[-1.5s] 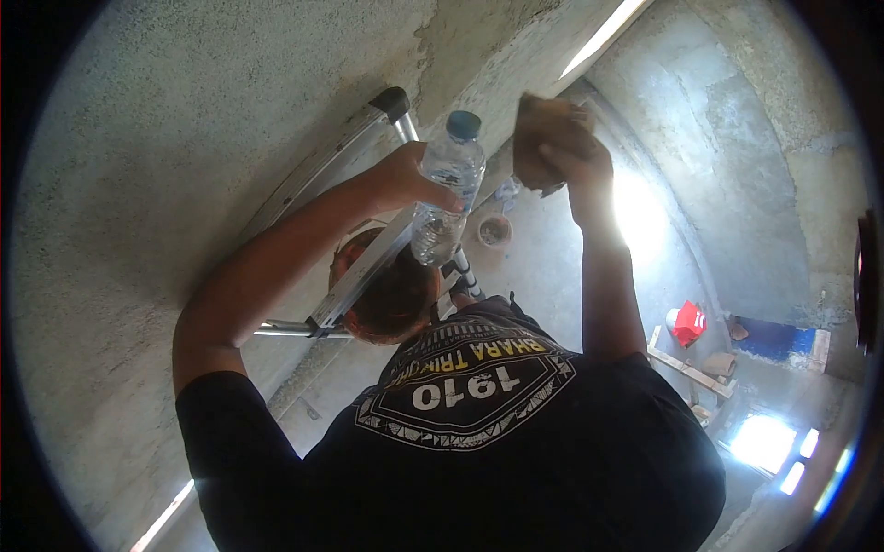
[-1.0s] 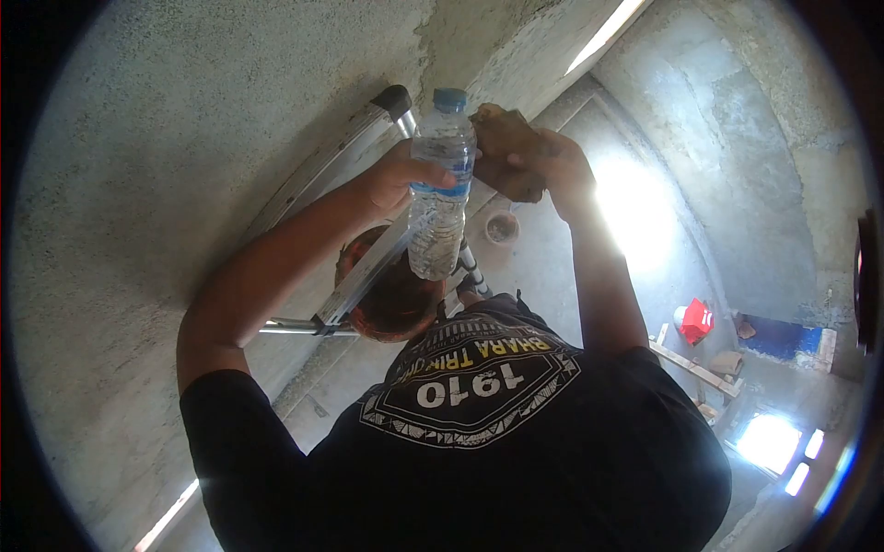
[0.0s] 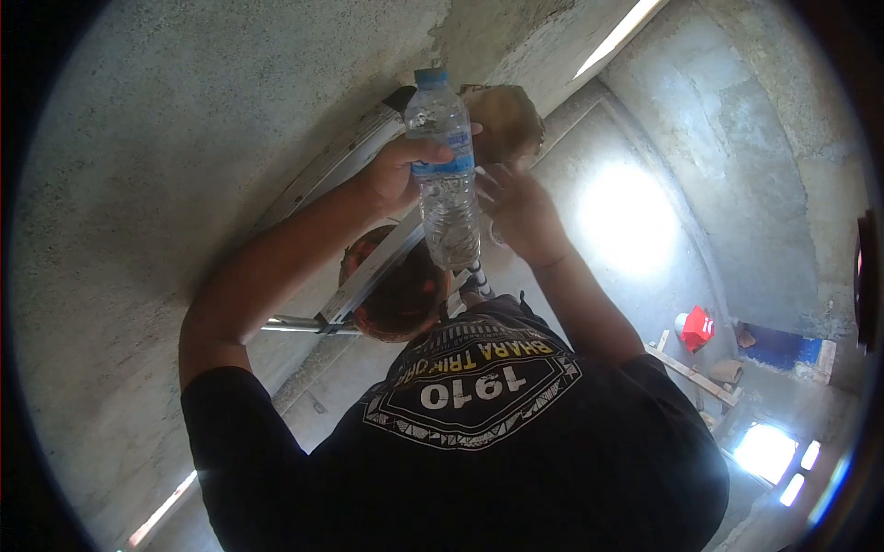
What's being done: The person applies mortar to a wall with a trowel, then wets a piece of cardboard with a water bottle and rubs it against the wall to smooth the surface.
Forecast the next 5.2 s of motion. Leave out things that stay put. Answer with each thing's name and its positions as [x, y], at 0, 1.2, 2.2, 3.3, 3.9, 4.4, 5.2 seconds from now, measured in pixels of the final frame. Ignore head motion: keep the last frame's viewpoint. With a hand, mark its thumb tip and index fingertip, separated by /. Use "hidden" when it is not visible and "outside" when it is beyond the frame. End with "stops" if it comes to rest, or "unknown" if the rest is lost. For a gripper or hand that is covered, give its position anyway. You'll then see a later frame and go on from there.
clear plastic water bottle with blue cap: [443, 168] [448, 175] [446, 185] [455, 174] [464, 180] [461, 196] [454, 169]
brown piece of cardboard: [504, 127] [507, 155] [527, 145] [407, 292] [406, 293] [408, 293] [413, 283]
left hand: [446, 153]/[474, 129] [459, 180]/[478, 133] [461, 192]/[476, 156] [481, 149]/[490, 111] [495, 144]/[502, 113] [482, 157]/[492, 133] [476, 126]/[477, 115]
right hand: [513, 165]/[497, 145] [519, 154]/[507, 135] [541, 146]/[535, 129] [418, 290]/[408, 284] [403, 299]/[406, 298] [395, 302]/[394, 285] [413, 280]/[409, 273]

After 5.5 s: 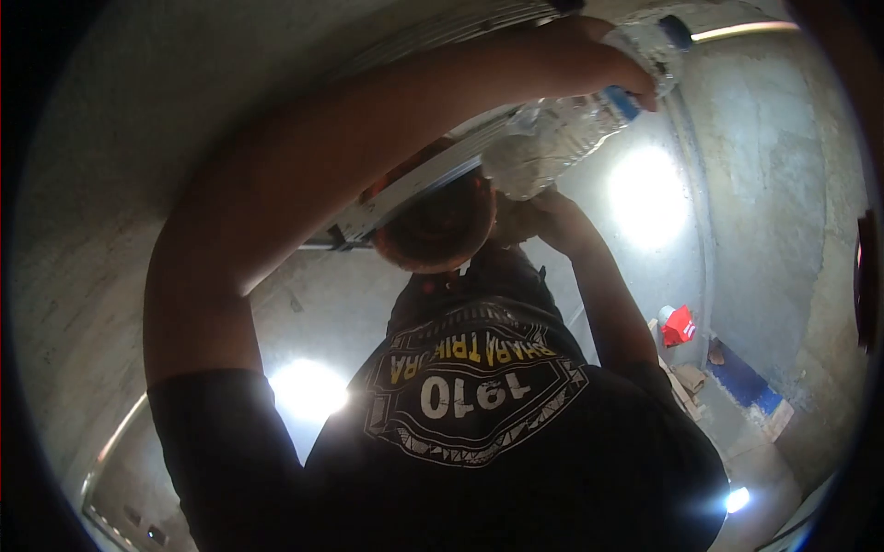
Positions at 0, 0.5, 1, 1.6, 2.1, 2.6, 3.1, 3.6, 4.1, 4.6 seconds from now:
clear plastic water bottle with blue cap: [587, 113] [572, 130] [569, 126] [628, 91] [632, 66] [634, 70] [638, 69] [646, 72] stops
brown piece of cardboard: [515, 221] [632, 184] [690, 185] [728, 88] [702, 17] [704, 30] [706, 28] [689, 20] [704, 11] [711, 20]
left hand: [652, 100]/[639, 72] [624, 133]/[617, 110] [605, 131]/[599, 100] [651, 103]/[651, 73] [653, 84]/[647, 51] [653, 85]/[648, 56] [656, 85]/[652, 54] stops
right hand: [532, 201]/[514, 183] [645, 197]/[643, 166] [706, 195]/[700, 163] [737, 96]/[729, 81] [710, 16]/[700, 14] [715, 28]/[709, 25] [718, 24]/[709, 24] [697, 21]/[694, 18] [707, 18]/[700, 14] [716, 20]/[707, 15]

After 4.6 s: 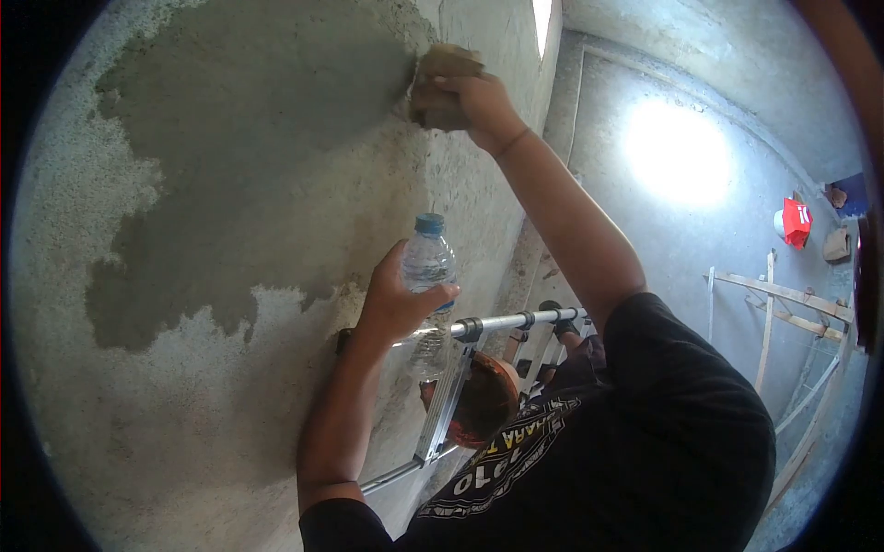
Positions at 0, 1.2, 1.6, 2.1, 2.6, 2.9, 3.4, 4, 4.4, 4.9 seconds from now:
brown piece of cardboard: [442, 87] [434, 60] [440, 59] [439, 52] [443, 38] [455, 65] [464, 53] [463, 53] [452, 74] [454, 78]
right hand: [441, 84]/[438, 85] [432, 50]/[440, 51] [447, 51]/[455, 47] [444, 44]/[447, 41] [443, 27]/[440, 25] [452, 58]/[453, 56] [470, 43]/[453, 36] [453, 34]/[451, 38] [448, 57]/[446, 57] [451, 58]/[445, 56]

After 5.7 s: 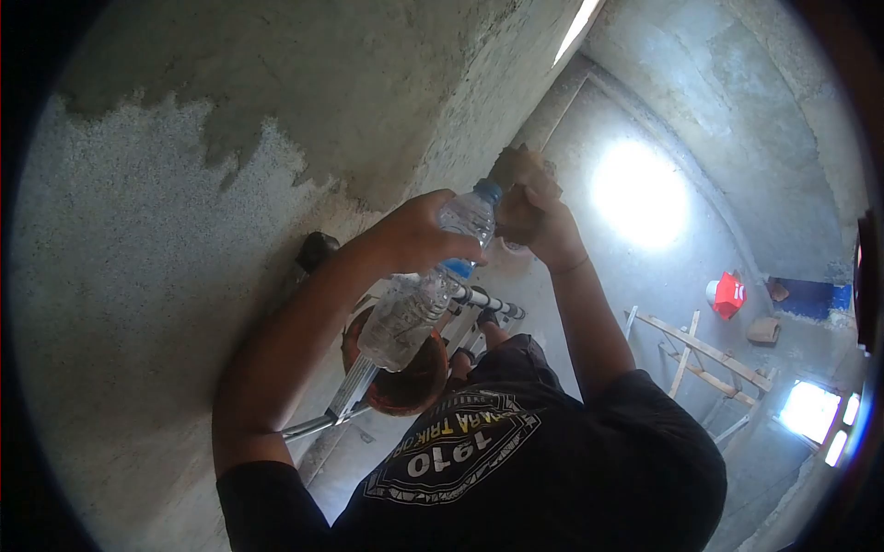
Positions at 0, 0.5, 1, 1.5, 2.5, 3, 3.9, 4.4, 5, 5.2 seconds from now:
clear plastic water bottle with blue cap: [435, 272] [430, 292] [428, 285] [434, 245] stops
brown piece of cardboard: [522, 190] [513, 205] [513, 209] [521, 175] outside [515, 27] [529, 2] [528, 4] [528, 3] outside
left hand: [474, 254]/[462, 222] [477, 256]/[474, 247] [472, 252]/[474, 245] [467, 213]/[464, 194] [469, 228]/[452, 200] [467, 228]/[448, 196] [467, 228]/[440, 184] [469, 229]/[442, 189] [468, 228]/[440, 182] [465, 225]/[433, 176]
right hand: [533, 188]/[514, 179] [525, 207]/[507, 192] [525, 208]/[505, 192] [540, 167]/[519, 154] outside [509, 20]/[505, 22] outside outside outside outside

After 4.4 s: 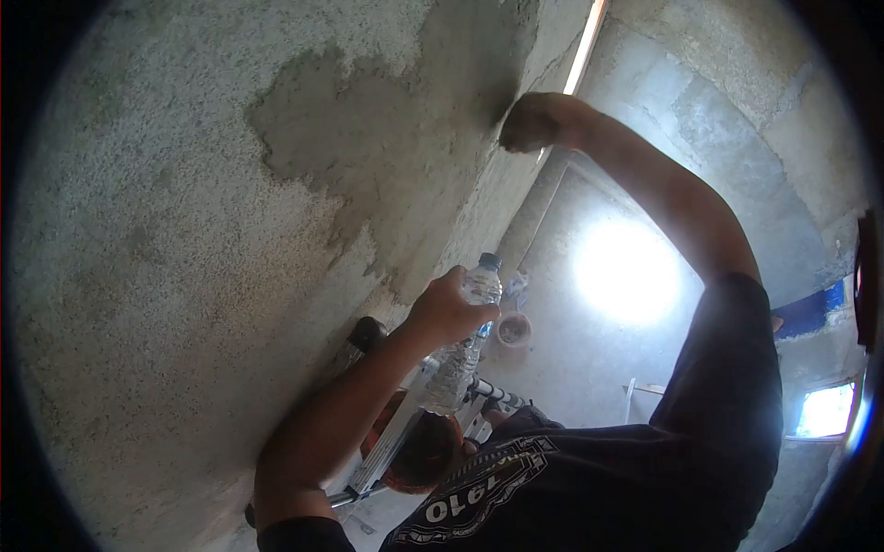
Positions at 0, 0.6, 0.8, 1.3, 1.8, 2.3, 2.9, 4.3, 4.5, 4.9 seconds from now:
clear plastic water bottle with blue cap: [464, 333] [464, 332] [461, 331] [462, 331] [461, 330] [462, 330] [466, 338] [470, 322] [475, 323] [485, 338]
brown piece of cardboard: [526, 124] [526, 122] [543, 52] [545, 61] [515, 97] [516, 158] [546, 89] [579, 208] [577, 235] [565, 252]
left hand: [491, 313]/[464, 284] [491, 313]/[463, 278] [488, 311]/[457, 273] [488, 311]/[463, 280] [488, 310]/[457, 275] [490, 313]/[463, 283] [495, 319]/[464, 278] [494, 308]/[475, 271] [499, 310]/[494, 282] [489, 317]/[514, 282]
right hand: [522, 93]/[510, 100] [528, 96]/[514, 96] [544, 26]/[525, 31] [544, 35]/[531, 36] [518, 98]/[508, 97] [514, 133]/[505, 136] [546, 92]/[529, 93] [603, 199]/[582, 178] [599, 233]/[576, 217] [578, 256]/[572, 230]

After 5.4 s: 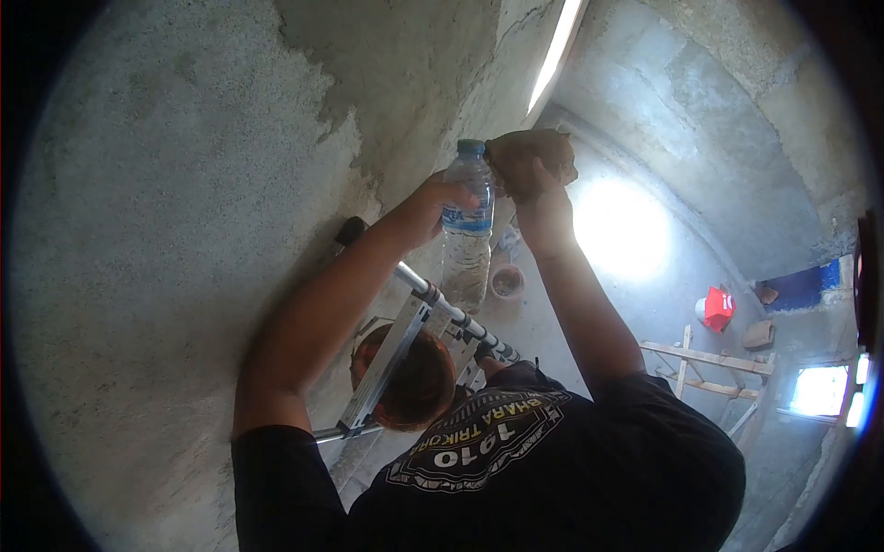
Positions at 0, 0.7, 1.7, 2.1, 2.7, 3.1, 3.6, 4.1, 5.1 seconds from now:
clear plastic water bottle with blue cap: [468, 225] [467, 223] [471, 214] [467, 208] stops
brown piece of cardboard: [530, 161] [521, 165] [520, 167] [493, 164] [486, 166] [481, 167] [489, 171] [493, 175] [500, 176]
small brown cardboard scrap: hidden hidden hidden hidden [521, 198] [524, 202] [765, 190] [615, 138] hidden
left hand: [471, 199]/[493, 179] [473, 198]/[488, 181] [474, 208]/[490, 169] [460, 180]/[473, 156] [461, 173]/[465, 165] [455, 171]/[455, 165] [464, 180]/[467, 173] [466, 185]/[469, 177] [472, 201]/[475, 169]
right hand: [538, 163]/[529, 147] [525, 163]/[524, 150] [525, 183]/[522, 156] [520, 190]/[513, 179] [514, 194]/[514, 191] [527, 195]/[527, 190] [781, 191]/[773, 187] [616, 164]/[619, 147] [516, 163]/[500, 162]

